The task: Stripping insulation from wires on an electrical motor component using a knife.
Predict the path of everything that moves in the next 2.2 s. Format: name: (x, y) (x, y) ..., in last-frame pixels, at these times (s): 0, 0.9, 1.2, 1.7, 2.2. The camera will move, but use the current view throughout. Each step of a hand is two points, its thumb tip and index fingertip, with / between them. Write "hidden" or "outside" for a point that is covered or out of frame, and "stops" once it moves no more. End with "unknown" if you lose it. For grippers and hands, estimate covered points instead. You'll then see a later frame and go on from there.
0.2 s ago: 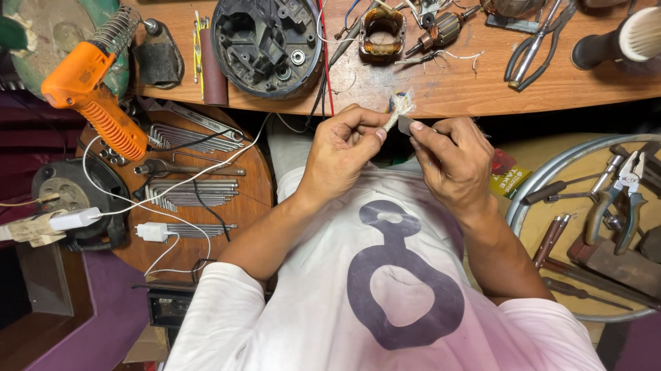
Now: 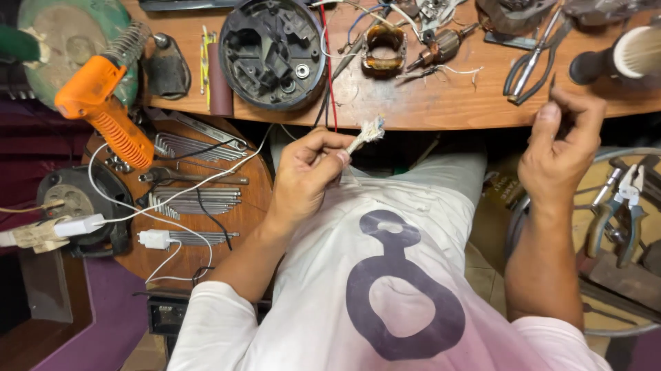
white cable with frayed end: (366, 135) (408, 124) (413, 122) (416, 129) (407, 116)
small knife blade: (553, 88) (477, 128) (452, 142) (449, 117) (447, 97)
left hand: (346, 147)/(357, 139) (382, 129)/(395, 122) (390, 134)/(401, 123) (394, 131)/(405, 119) (384, 106)/(395, 100)
right hand: (551, 96)/(551, 89) (394, 154)/(392, 152) (419, 128)/(428, 121) (417, 129)/(422, 114) (445, 109)/(454, 106)

